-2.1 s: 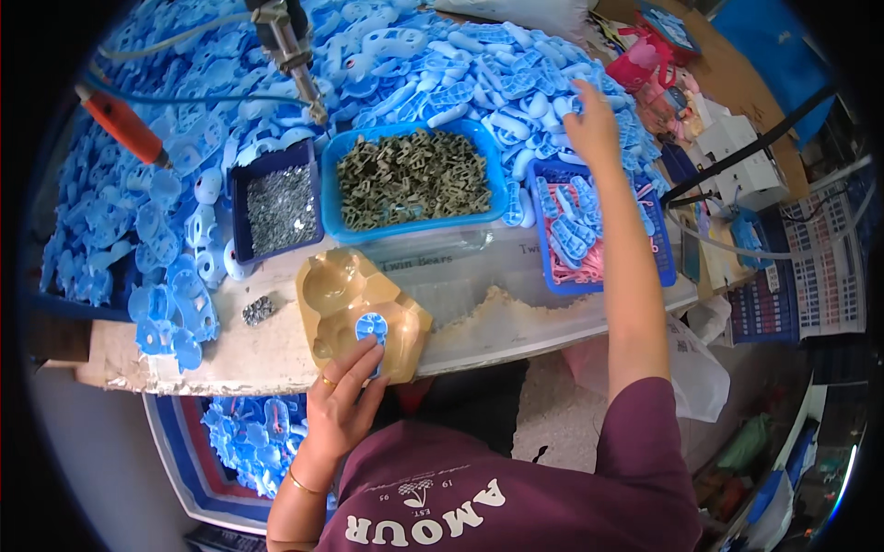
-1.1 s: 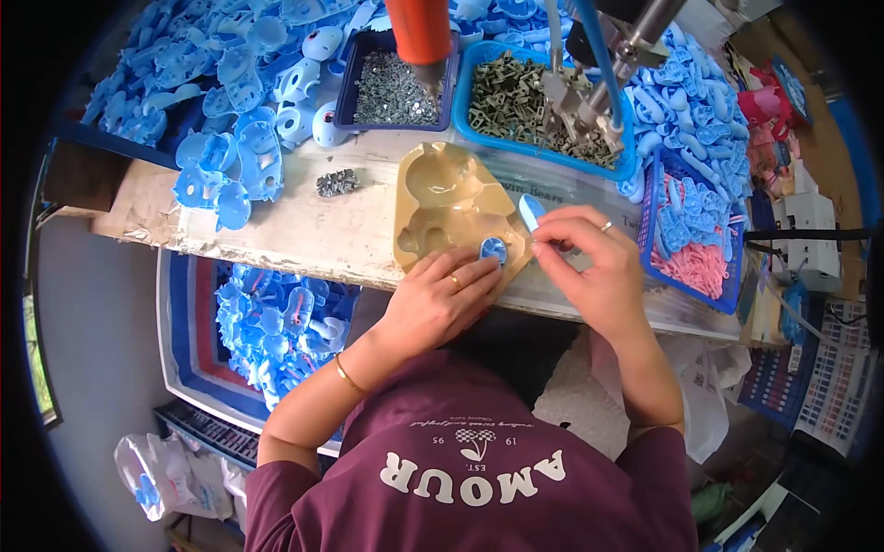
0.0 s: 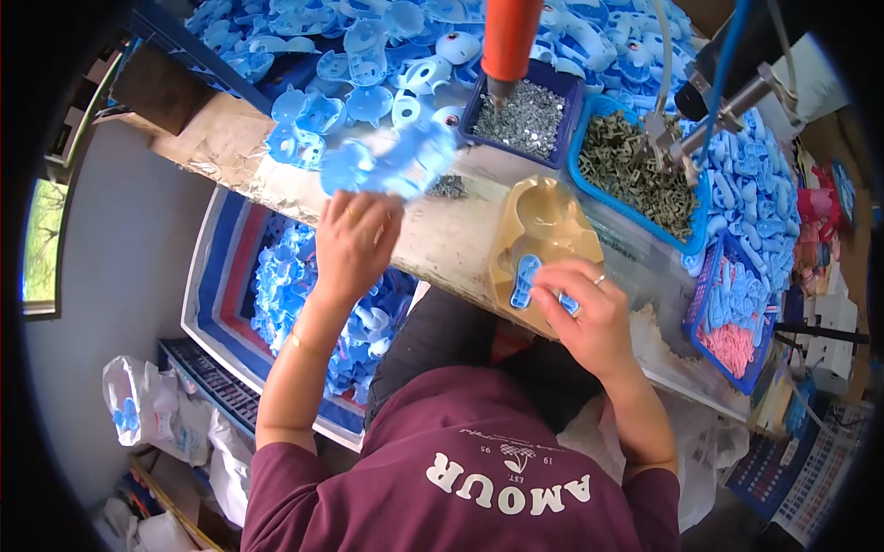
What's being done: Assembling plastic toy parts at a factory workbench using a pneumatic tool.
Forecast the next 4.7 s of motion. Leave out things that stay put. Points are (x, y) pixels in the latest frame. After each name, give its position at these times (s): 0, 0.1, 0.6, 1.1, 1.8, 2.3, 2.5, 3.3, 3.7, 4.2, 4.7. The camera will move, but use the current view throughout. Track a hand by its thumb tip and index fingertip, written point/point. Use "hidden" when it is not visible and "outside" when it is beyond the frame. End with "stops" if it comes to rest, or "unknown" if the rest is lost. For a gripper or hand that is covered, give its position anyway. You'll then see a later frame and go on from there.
blue animal-shaped toy shell: (387, 163) (450, 208) (544, 254) (553, 255) stops
small dark olive clip: hidden hidden hidden hidden hidden (652, 212) (630, 223) (579, 274) (567, 269) (567, 273) (573, 278)
pink plastic lever: hidden hidden hidden hidden hidden hidden hidden hidden (759, 309) (582, 283) (580, 280)
left hand: (398, 217)/(399, 204) (424, 260)/(434, 246) (510, 302)/(533, 274) (535, 294)/(555, 250) (543, 295)/(557, 246) (565, 274)/(581, 223) (603, 252)/(611, 209) (577, 266)/(579, 264) (570, 258)/(572, 254) (574, 251)/(570, 256) (575, 260)/(568, 265)
right hand: (535, 296)/(539, 276) (540, 286)/(549, 245) (570, 311)/(594, 252) (570, 306)/(589, 260) (661, 184)/(662, 172) (671, 202)/(662, 195) (645, 217)/(635, 210) (728, 353)/(732, 345) (755, 309)/(751, 304) (599, 285)/(590, 254) (586, 289)/(599, 281)

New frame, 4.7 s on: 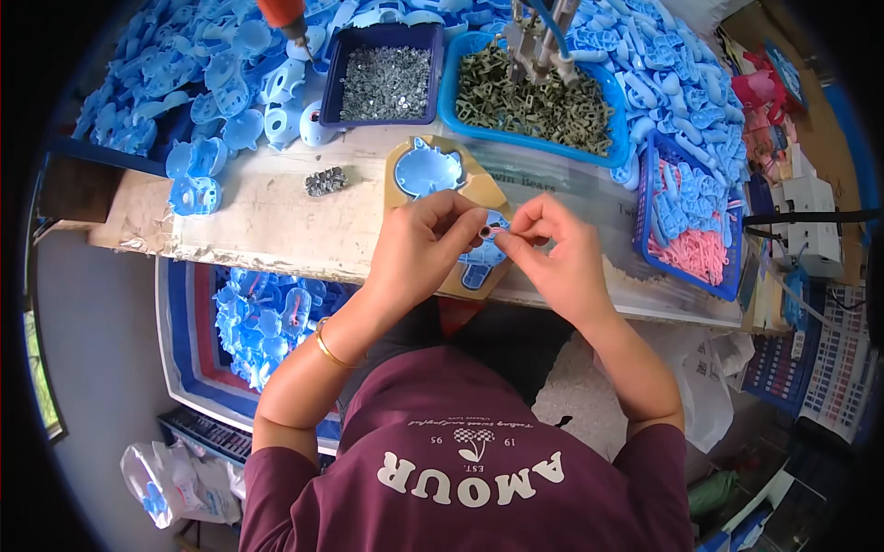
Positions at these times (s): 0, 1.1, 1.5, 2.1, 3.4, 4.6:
small dark olive clip: (483, 232) (429, 229) hidden hidden (431, 228) hidden
pink plastic lever: (493, 232) (433, 231) (461, 232) hidden (462, 232) (462, 232)
orange electric screwdriver: (282, 14) (282, 14) (282, 14) (282, 14) (484, 5) (571, 99)
left hand: (475, 213)/(473, 220) (407, 237)/(414, 216) (426, 266)/(437, 235) (426, 260)/(431, 231) (428, 128)/(422, 119) (470, 256)/(475, 233)
right hand: (498, 240)/(511, 226) (445, 235)/(449, 229) (481, 243)/(486, 236) (412, 205)/(427, 145) (406, 44)/(407, 5) (480, 163)/(482, 124)

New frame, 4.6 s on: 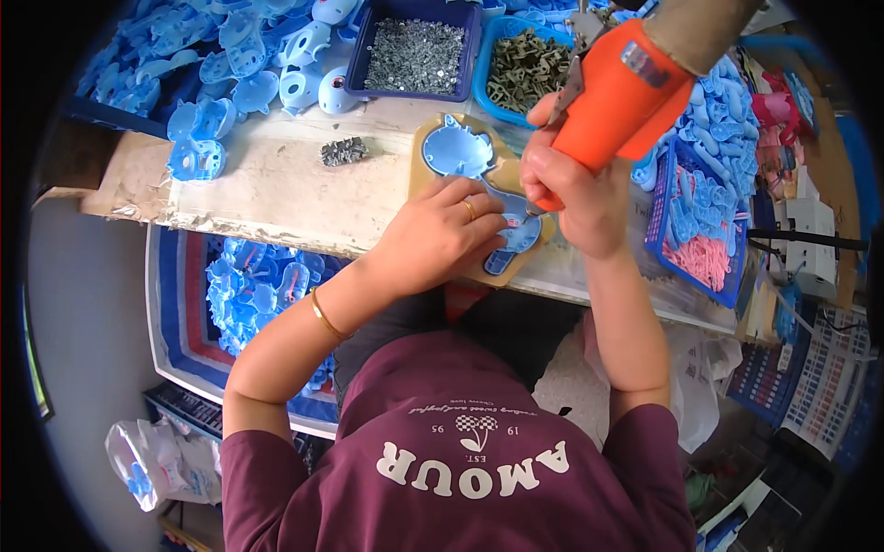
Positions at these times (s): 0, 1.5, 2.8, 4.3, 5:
orange electric screwdriver: (622, 99) outside stops
black pneumatic tool with metal nozzle: hidden hidden (568, 74) outside outside
small blue toy leg: hidden hidden hidden (553, 233) (506, 234)
left hand: (494, 241)/(501, 218) (462, 244)/(477, 220) (460, 251)/(476, 215) (525, 246)/(549, 210) (476, 261)/(498, 244)
right hand: (532, 148)/(534, 110) (625, 76)/(601, 10) (595, 18)/outside (590, 180)/(589, 184) (729, 81)/(725, 68)

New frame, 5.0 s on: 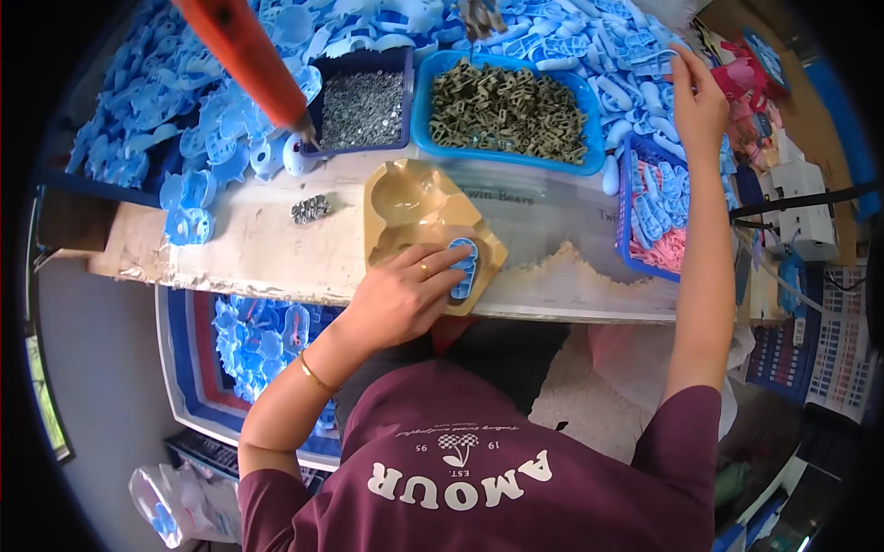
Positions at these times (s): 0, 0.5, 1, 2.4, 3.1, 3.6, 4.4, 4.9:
small blue toy leg: (461, 266) (454, 293) stops
small blue toy leg: (656, 58) (412, 253) (406, 274) hidden hidden hidden hidden hidden
blue animal-shaped toy shell: (189, 207) (189, 207) (180, 210) (434, 236) (428, 231) stops
small dark olive clip: hidden hidden hidden hidden hidden (546, 149) (456, 255) (454, 247)
left hand: (440, 295)/(457, 276) (407, 324)/(424, 307) (214, 236)/(204, 232) (435, 280)/(428, 217) (447, 281)/(437, 225) (465, 261)/(459, 216) (451, 236)/(462, 244) (447, 226)/(455, 229)
right hand: (671, 60)/(667, 47) (411, 238)/(414, 226) (405, 251)/(407, 237) (479, 286)/(474, 226) (551, 140)/(559, 134) (549, 145)/(552, 145) (688, 251)/(693, 250) (667, 228)/(664, 224)

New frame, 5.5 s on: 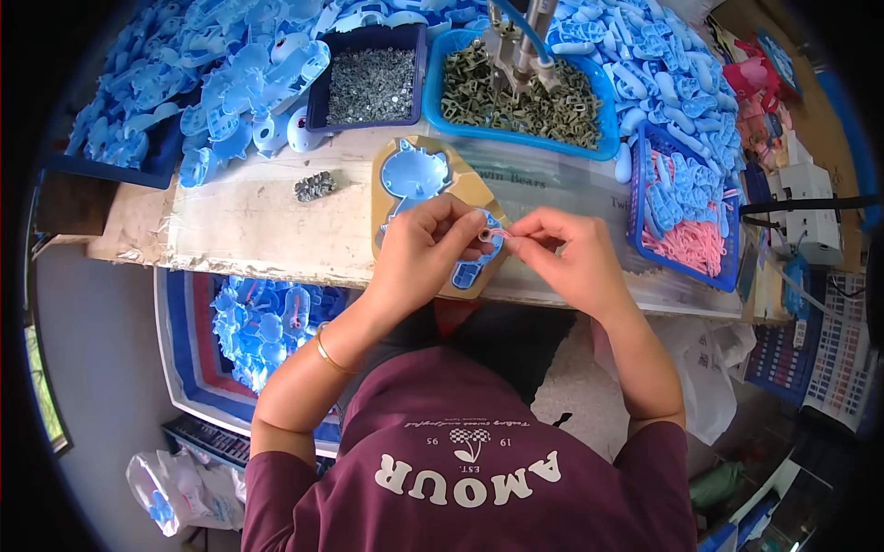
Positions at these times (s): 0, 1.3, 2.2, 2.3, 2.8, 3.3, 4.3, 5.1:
orange electric screwdriver: (225, 56) (225, 56) (225, 56) (225, 56) (225, 56) outside (495, 21) (541, 99)
small dark olive clip: (485, 236) (423, 228) hidden hidden hidden (420, 227) stops
pink plastic lever: (500, 235) (427, 229) (443, 233) stops
left hand: (473, 215)/(477, 226) (410, 257)/(421, 232) (418, 262)/(421, 239) (421, 262)/(421, 240) (416, 253)/(415, 226) (367, 114)/(365, 110) (456, 196)/(443, 183) (467, 263)/(469, 235)
right hand: (512, 244)/(510, 234) (436, 236)/(443, 227) (472, 244)/(478, 239) (472, 240)/(479, 237) (365, 153)/(378, 111) outside (395, 61)/(393, 46) (462, 155)/(460, 128)

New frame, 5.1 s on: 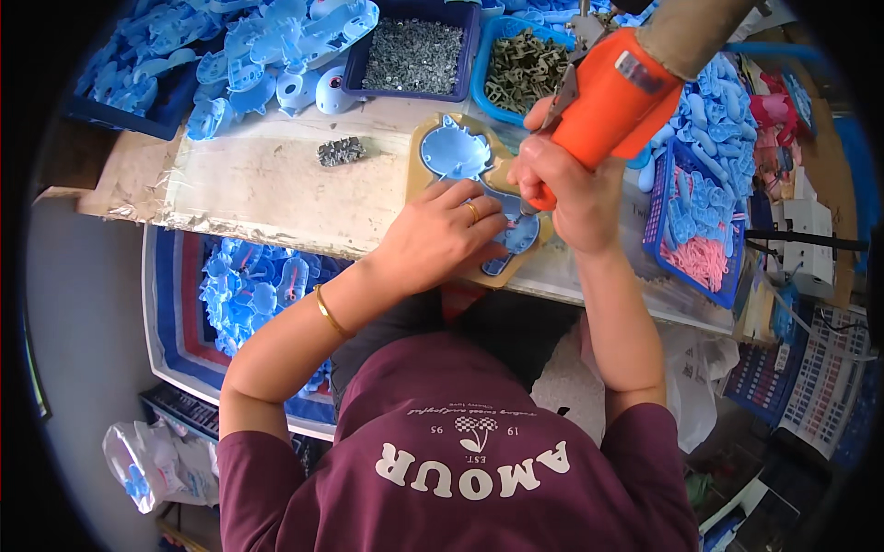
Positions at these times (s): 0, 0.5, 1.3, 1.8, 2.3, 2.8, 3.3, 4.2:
orange electric screwdriver: (608, 103) (611, 119) (333, 11) stops
black pneumatic tool with metal nozzle: (593, 23) (593, 23) outside (571, 68) (580, 69) (631, 20) stops
blue animal-shaped toy shell: (479, 190) (479, 190) (479, 190) (479, 190) (479, 190) (320, 304) hidden hidden
pink plastic lever: (485, 215) (485, 215) (485, 215) (485, 215) (485, 215) (323, 324) hidden hidden
small blue toy leg: hidden hidden hidden hidden hidden hidden (677, 99) (604, 233)
left hand: (494, 250)/(501, 222) (494, 248)/(497, 224) (454, 247)/(466, 213) (457, 248)/(471, 211) (453, 245)/(464, 216) (271, 351)/(270, 338) (345, 293)/(345, 252) (557, 265)/(592, 246)
right hand: (528, 142)/(525, 115) (527, 145)/(533, 137) unknown

